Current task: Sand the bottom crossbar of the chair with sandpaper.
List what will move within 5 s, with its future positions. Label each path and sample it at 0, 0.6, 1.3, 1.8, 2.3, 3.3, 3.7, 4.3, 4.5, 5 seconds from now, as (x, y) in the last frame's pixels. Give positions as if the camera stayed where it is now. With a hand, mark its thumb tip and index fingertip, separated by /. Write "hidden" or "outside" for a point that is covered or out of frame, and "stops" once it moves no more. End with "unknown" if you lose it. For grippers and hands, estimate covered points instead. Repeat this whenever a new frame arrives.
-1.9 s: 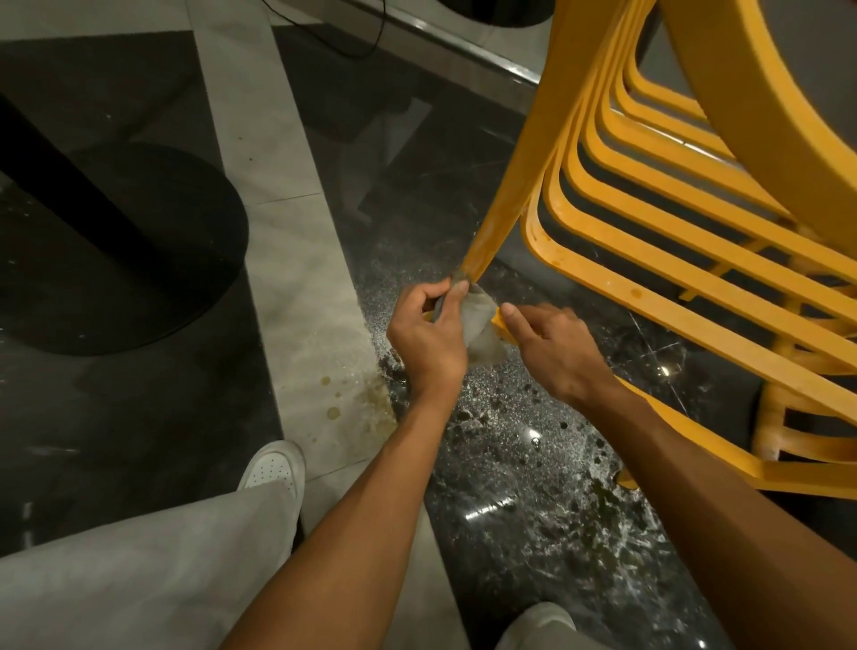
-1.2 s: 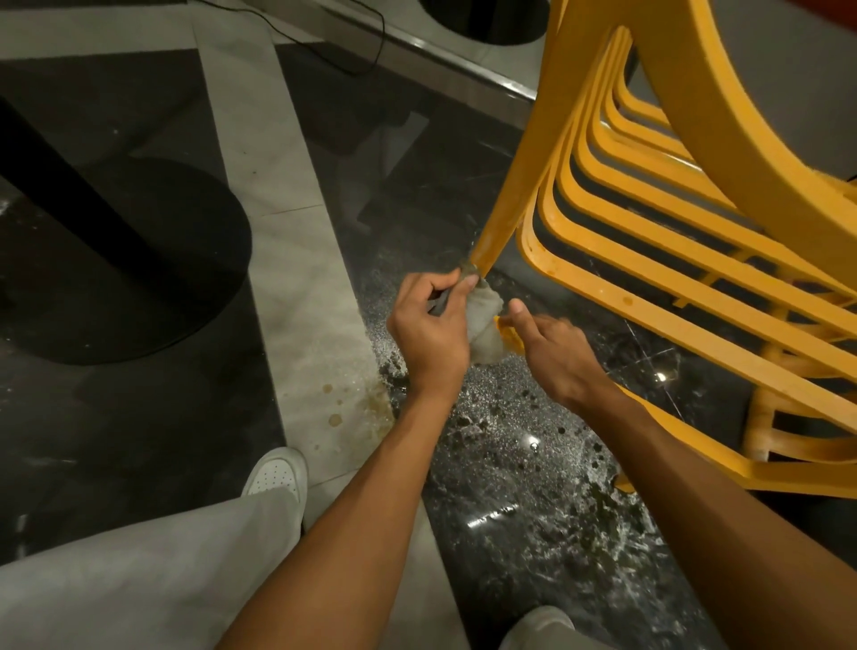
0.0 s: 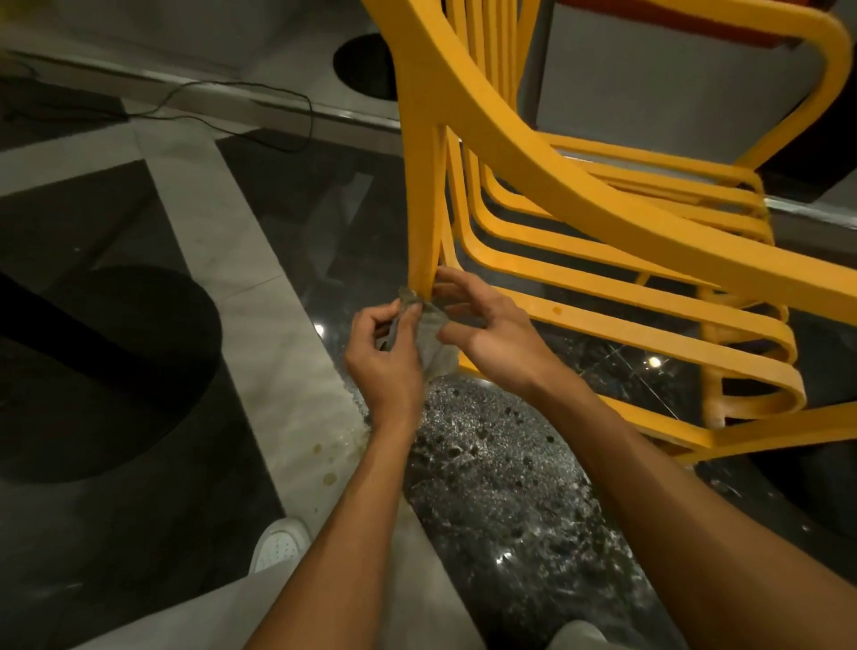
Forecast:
gray sandpaper sheet: (433, 336) (434, 331) (438, 291) (436, 299) (436, 294) (455, 477) (471, 484) (440, 400) (443, 390) (447, 367)
left hand: (410, 309)/(403, 312) (413, 305)/(407, 306) (415, 258)/(402, 258) (415, 275)/(403, 275) (415, 264)/(403, 265) (452, 414)/(433, 417) (449, 451)/(437, 436) (434, 377)/(425, 369) (430, 371)/(423, 358) (443, 369)/(441, 347)
right hand: (443, 332)/(435, 269) (442, 329)/(436, 266) (438, 328)/(429, 278) (447, 310)/(434, 266) (449, 312)/(429, 267) (464, 432)/(469, 437) (493, 437)/(486, 436) (447, 386)/(446, 373) (452, 372)/(447, 359) (450, 355)/(450, 351)

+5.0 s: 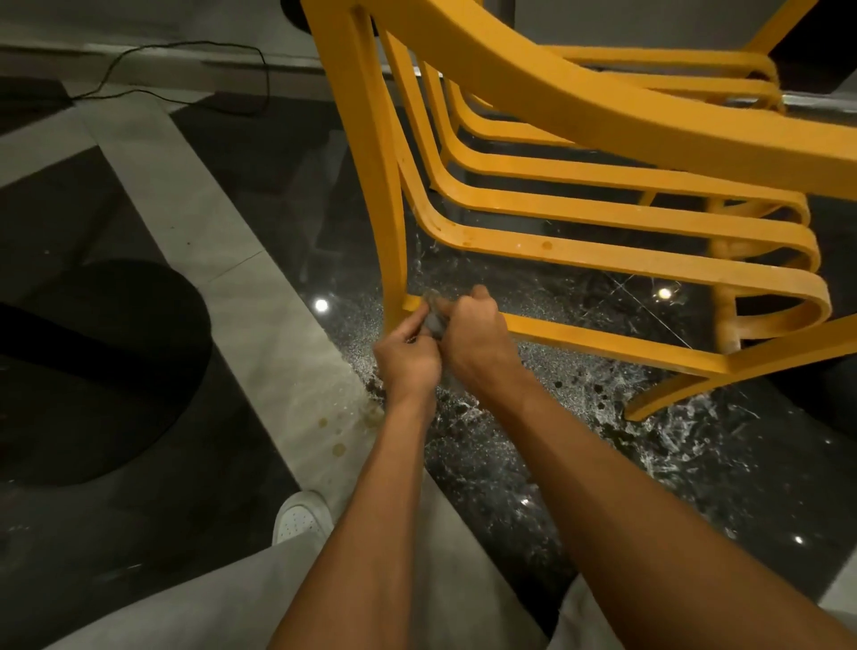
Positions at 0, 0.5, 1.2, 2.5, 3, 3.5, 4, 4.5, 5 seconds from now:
gray sandpaper sheet: (435, 326) (430, 384) (461, 350) (481, 363) (473, 365) (479, 363) (500, 373) (504, 373) (516, 375)
left hand: (431, 329)/(427, 305) (423, 352)/(430, 347) (439, 330)/(426, 326) (463, 327)/(451, 327) (456, 329)/(450, 327) (458, 329)/(454, 328) (476, 333)/(474, 334) (492, 335)/(492, 338) (495, 337)/(494, 339)
right hand: (436, 312)/(437, 309) (444, 364)/(424, 344) (524, 307)/(512, 305) (527, 319)/(521, 314) (555, 322)/(553, 319) stops

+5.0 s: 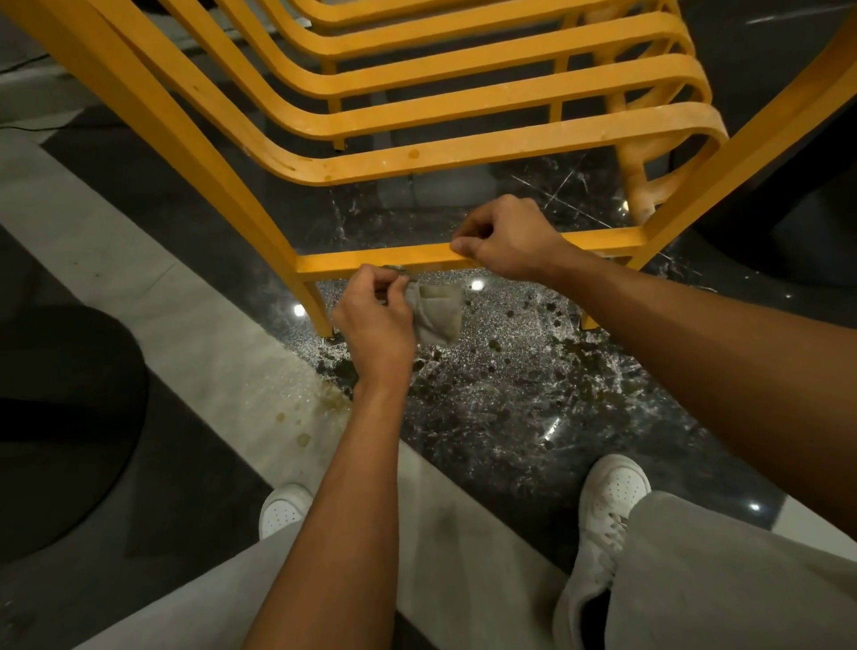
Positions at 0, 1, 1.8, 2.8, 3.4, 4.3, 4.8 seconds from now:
gray sandpaper sheet: (434, 310) (450, 307) (389, 310) (478, 303) (516, 300) (549, 300) (534, 292)
left hand: (401, 275)/(399, 278) (423, 275)/(422, 277) (357, 279)/(351, 277) (452, 272)/(453, 279) (485, 272)/(486, 274) (521, 259)/(520, 262) (503, 275)/(513, 261)
right hand: (455, 241)/(456, 242) (455, 241)/(459, 243) (456, 241)/(459, 242) (506, 225)/(498, 224) (535, 218)/(530, 221) (572, 209)/(552, 206) (542, 289)/(555, 269)

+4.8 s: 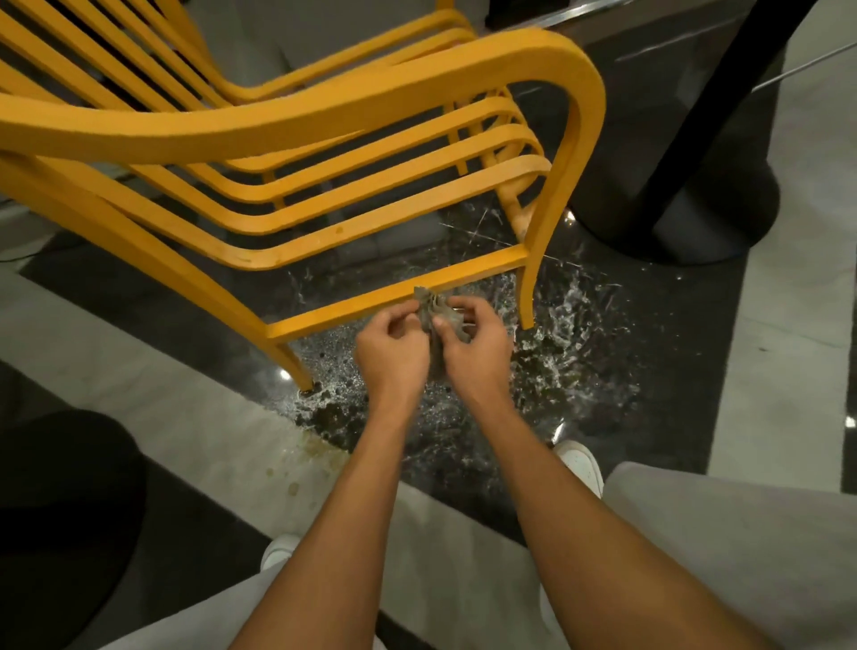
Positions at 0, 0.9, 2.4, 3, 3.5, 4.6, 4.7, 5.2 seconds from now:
gray sandpaper sheet: (437, 322) (459, 311) (454, 301) (475, 293) (484, 291) (506, 279) (514, 277) (431, 304)
left hand: (411, 314)/(415, 302) (425, 281)/(422, 280) (435, 275)/(427, 265) (456, 267)/(453, 254) (459, 267)/(456, 255) (459, 267)/(455, 255) (457, 266)/(455, 255) (414, 272)/(424, 254)
right hand: (440, 319)/(448, 302) (461, 310)/(470, 293) (466, 292)/(467, 290) (488, 289)/(490, 286) (501, 285)/(502, 283) (521, 271)/(523, 271) (530, 268)/(533, 269) (441, 303)/(441, 301)

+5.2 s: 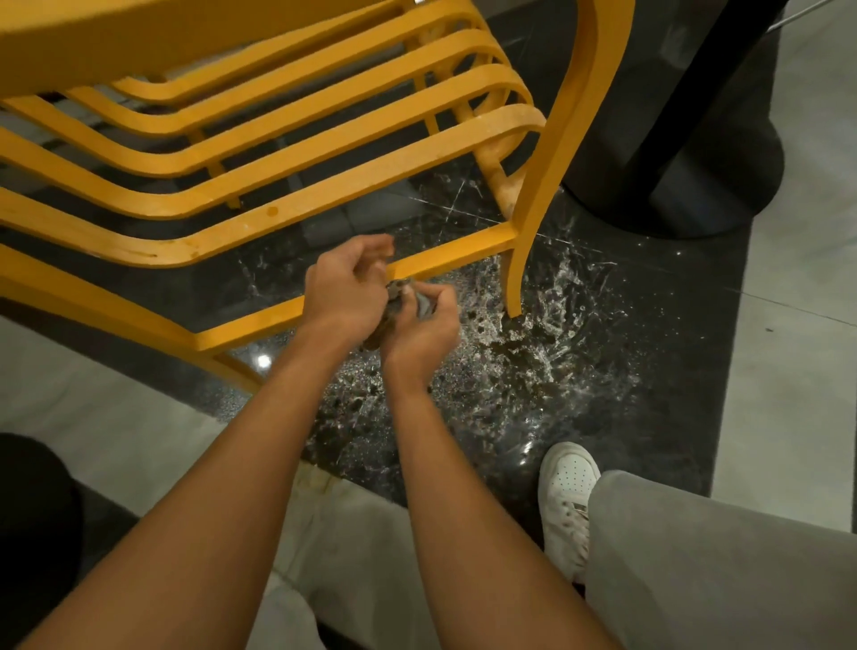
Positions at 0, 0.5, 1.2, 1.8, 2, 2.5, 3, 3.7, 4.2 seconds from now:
gray sandpaper sheet: (399, 302) (372, 309) (309, 376) outside hidden hidden hidden hidden hidden
left hand: (374, 263)/(386, 239) (298, 308)/(317, 276) (293, 345)/(282, 343) outside/(84, 623) unknown
right hand: (411, 300)/(411, 297) (394, 303)/(399, 300) (329, 352)/(337, 344) outside/(243, 467) unknown

